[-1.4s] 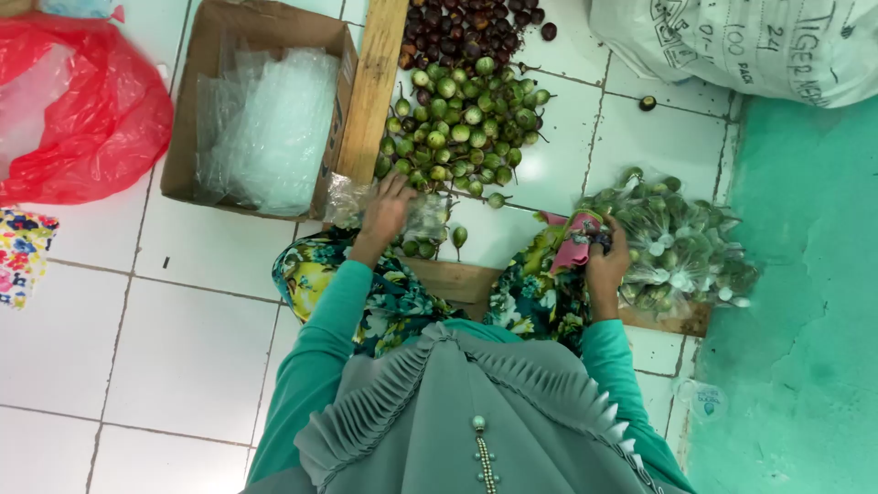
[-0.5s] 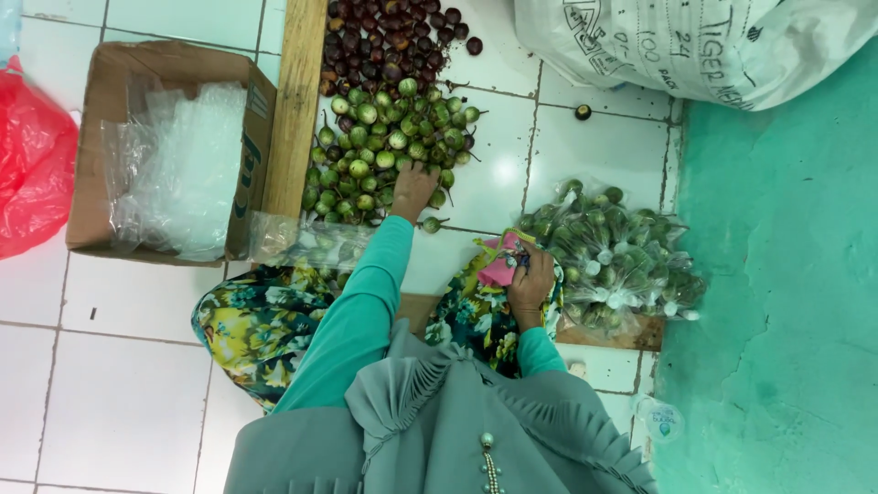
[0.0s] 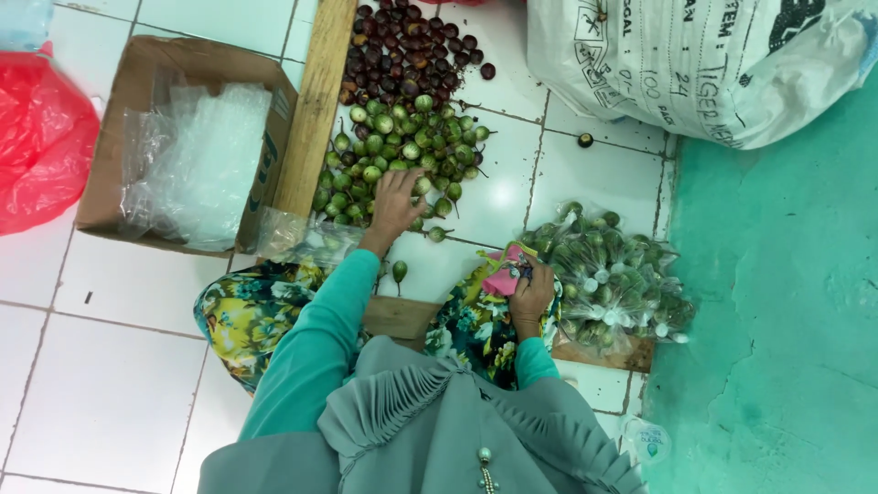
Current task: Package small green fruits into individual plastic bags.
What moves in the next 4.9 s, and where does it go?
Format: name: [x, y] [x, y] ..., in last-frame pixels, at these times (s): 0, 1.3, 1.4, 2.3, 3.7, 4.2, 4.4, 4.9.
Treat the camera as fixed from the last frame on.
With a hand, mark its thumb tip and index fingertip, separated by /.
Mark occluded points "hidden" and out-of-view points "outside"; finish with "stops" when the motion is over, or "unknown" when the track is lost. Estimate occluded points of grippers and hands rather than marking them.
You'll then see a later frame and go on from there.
pink patterned cloth: [506, 272] [334, 347] [329, 344] [352, 307] stops
clear plastic bag: [309, 240] [309, 240] [309, 240] [309, 240] [309, 240] [296, 233] [304, 227] [339, 221]
small green fruit: [423, 185] [380, 291] [380, 290] [382, 283] hidden hidden hidden hidden
left hand: [420, 199]/[423, 170] [386, 291]/[383, 286] [396, 297]/[394, 296] [391, 277]/[379, 279] [370, 295]/[373, 294] [275, 249]/[281, 251] [277, 239]/[283, 241] [383, 280]/[387, 274]
right hand: [530, 276]/[524, 256] [414, 312]/[400, 288] [390, 326]/[380, 298] [395, 299]/[395, 281] [382, 284]/[386, 280] [295, 227]/[286, 225] [306, 219]/[296, 217] [384, 210]/[383, 196]

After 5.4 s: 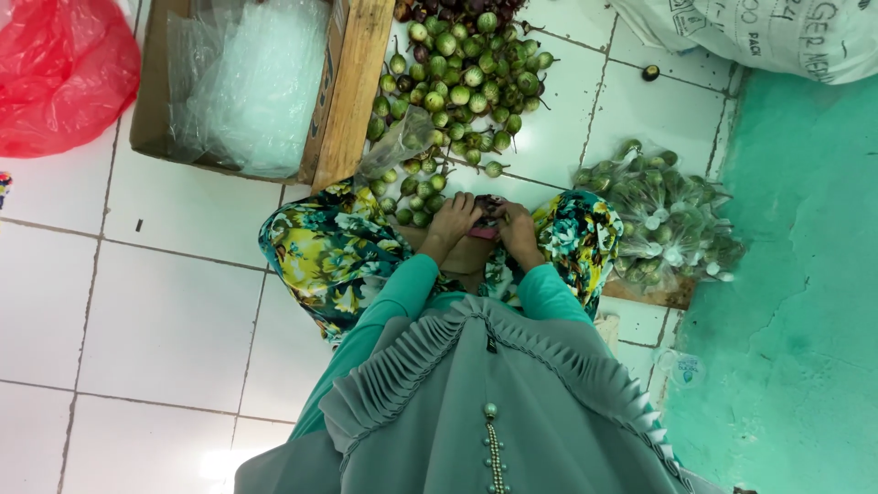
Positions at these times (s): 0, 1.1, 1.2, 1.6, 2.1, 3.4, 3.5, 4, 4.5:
pink patterned cloth: [486, 221] [499, 236] [526, 231] [480, 247] [486, 222] [456, 241] [456, 241] [456, 241] [476, 225]
clear plastic bag: [398, 144] [398, 144] [398, 144] [398, 144] [398, 144] [381, 131] [380, 131] [379, 149] [377, 153]
small green fruit: hidden [474, 241] [466, 243] [465, 254] [423, 227] hidden hidden hidden hidden
left hand: [462, 219]/[472, 205] [468, 240]/[475, 224] [466, 240]/[474, 222] [474, 250]/[462, 216] [447, 243]/[428, 210] [373, 133]/[365, 135] [367, 134]/[360, 136] [369, 144]/[364, 140] [393, 201]/[387, 206]
right hand: [500, 218]/[497, 211] [507, 212]/[499, 215] [534, 217]/[524, 221] [472, 233]/[479, 235] [491, 218]/[501, 213] [385, 121]/[396, 122] [387, 119]/[395, 120] [467, 159]/[461, 150] [476, 237]/[476, 223]

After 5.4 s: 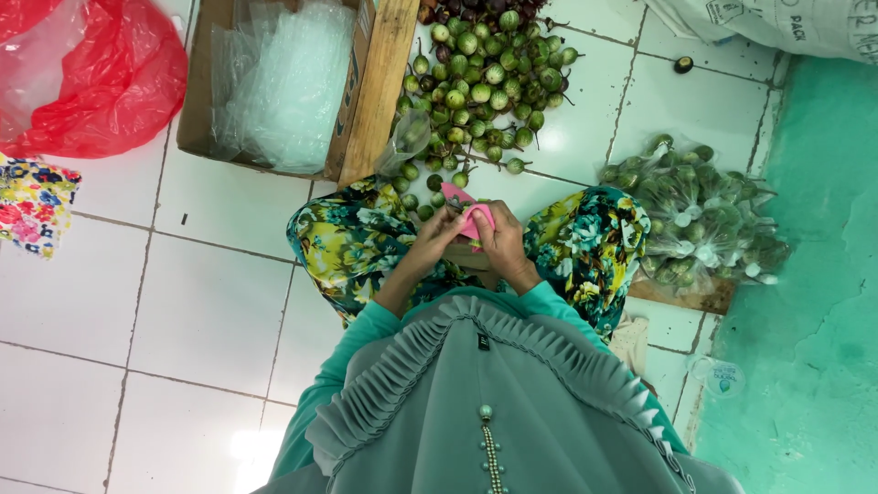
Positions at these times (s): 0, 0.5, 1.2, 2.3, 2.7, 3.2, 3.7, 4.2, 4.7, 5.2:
pink patterned cloth: [471, 217] [471, 222] [490, 206] [492, 236] stops
clear plastic bag: [405, 141] [405, 141] [405, 141] [409, 131] [379, 151] [384, 147] [408, 120] [441, 123] [437, 131] [435, 160]
left hand: [467, 215]/[470, 220] [461, 220]/[457, 221] [477, 232]/[465, 217] [392, 152]/[392, 148] [359, 151]/[356, 151] [359, 139]/[358, 135] [422, 187]/[392, 126] [426, 196]/[406, 147] [431, 224]/[421, 151] [443, 200]/[438, 172]
right hand: [474, 210]/[473, 209] [475, 220]/[479, 216] [489, 204]/[498, 192] [419, 124]/[417, 119] [360, 132]/[364, 137] [386, 137]/[388, 137] [405, 139]/[394, 130] [457, 89]/[455, 80] [449, 106]/[444, 100] [414, 145]/[409, 142]

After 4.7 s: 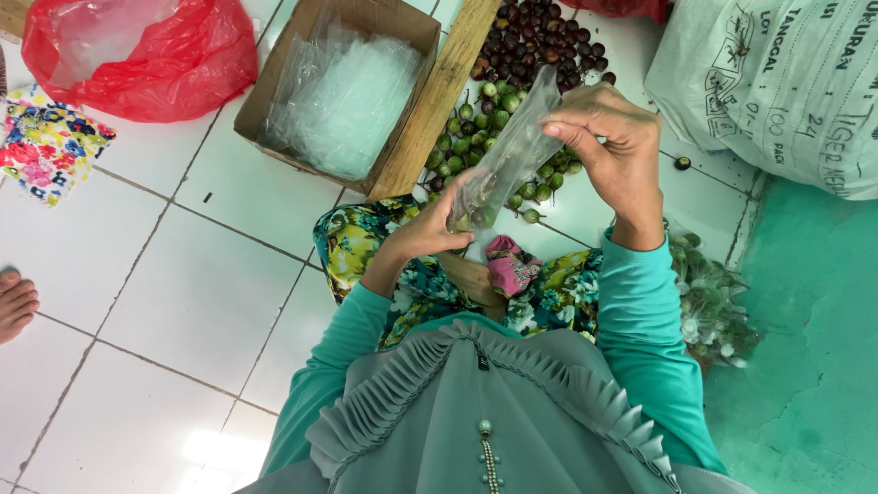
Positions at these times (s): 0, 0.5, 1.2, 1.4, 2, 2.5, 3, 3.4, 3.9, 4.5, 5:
clear plastic bag: [502, 156] [493, 181] [495, 216] [492, 230] [488, 243] [483, 234] [491, 241] [493, 246] [497, 241] [493, 247] [491, 258]
left hand: [474, 238]/[483, 171] [489, 219]/[488, 194] [501, 239]/[510, 242] [497, 257]/[510, 249] [499, 268]/[485, 284] [480, 246]/[485, 262] [487, 251]/[485, 269] [495, 254]/[496, 268] [492, 259]/[499, 271] [487, 253]/[486, 272] [490, 258]/[496, 270]
right hand: [549, 128]/[544, 123] [514, 153]/[511, 149] [503, 205]/[498, 196] [519, 234]/[498, 198] [502, 251]/[476, 193] [537, 222]/[539, 175] [529, 211]/[528, 205] [509, 232]/[506, 228] [552, 203]/[543, 191] [531, 221]/[528, 210] [511, 234]/[509, 232]

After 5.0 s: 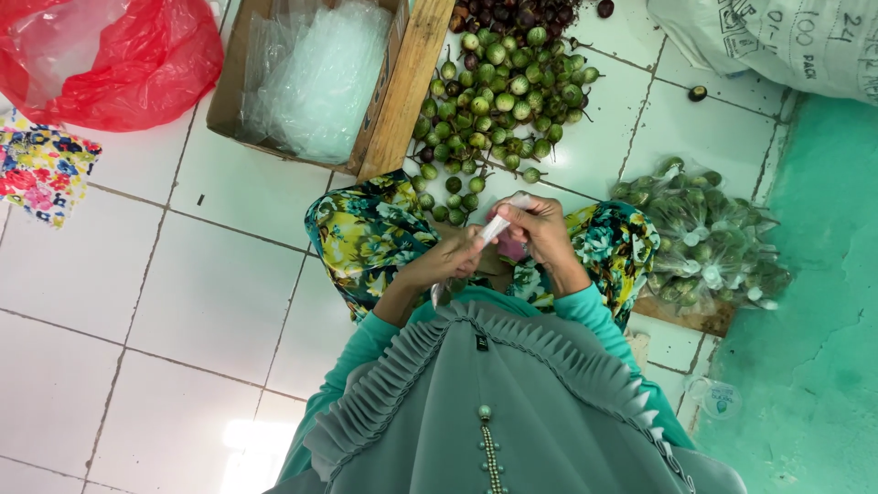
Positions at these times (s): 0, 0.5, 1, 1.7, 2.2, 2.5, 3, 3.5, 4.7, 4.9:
clear plastic bag: [487, 233] [483, 234] [481, 253] [477, 234] [484, 245] [483, 249] [474, 248] [474, 245] [513, 229] [563, 231]
left hand: [481, 236]/[490, 247] [484, 233]/[482, 254] [472, 239]/[485, 244] [475, 231]/[482, 215] [486, 245]/[480, 238] [485, 251]/[479, 246] [475, 242]/[471, 239] [473, 247]/[474, 240] [513, 232]/[517, 221] [558, 238]/[572, 218]
right hand: [500, 208]/[499, 206] [501, 242]/[482, 222] [496, 258]/[503, 261] [488, 227]/[478, 232] [490, 241]/[487, 239] [486, 249]/[487, 243] [478, 249]/[475, 219] [475, 247]/[478, 224] [520, 221]/[520, 209] [574, 218]/[571, 210]

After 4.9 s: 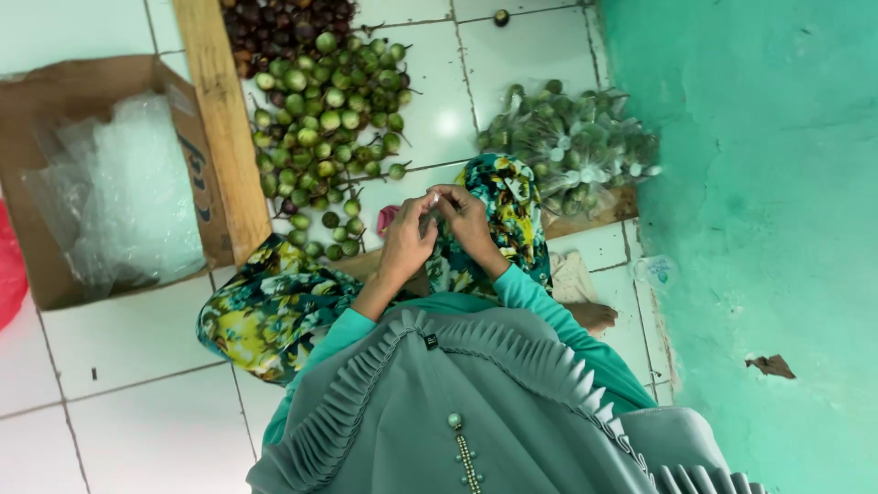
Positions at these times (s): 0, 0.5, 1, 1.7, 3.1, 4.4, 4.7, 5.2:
pink patterned cloth: [391, 221] [391, 221] [391, 221] [391, 221] [391, 221] [396, 244] [402, 248] [426, 248]
clear plastic bag: [432, 213] [610, 157] [618, 176] [548, 163] hidden hidden hidden hidden
clear plastic bag: hidden hidden hidden hidden hidden [316, 264] [318, 263] [287, 272]
left hand: [432, 221]/[432, 197] [593, 168]/[630, 128] [598, 183]/[625, 161] [534, 182]/[542, 163] [206, 217]/[175, 212] [246, 285]/[246, 291] [263, 259]/[265, 264] [360, 228]/[354, 220]
right hand: [434, 196]/[427, 190] [627, 130]/[624, 121] [639, 161]/[635, 153] [549, 165]/[537, 149] [366, 244]/[350, 242] [404, 264]/[392, 243] [413, 254]/[399, 242] [420, 252]/[415, 229]

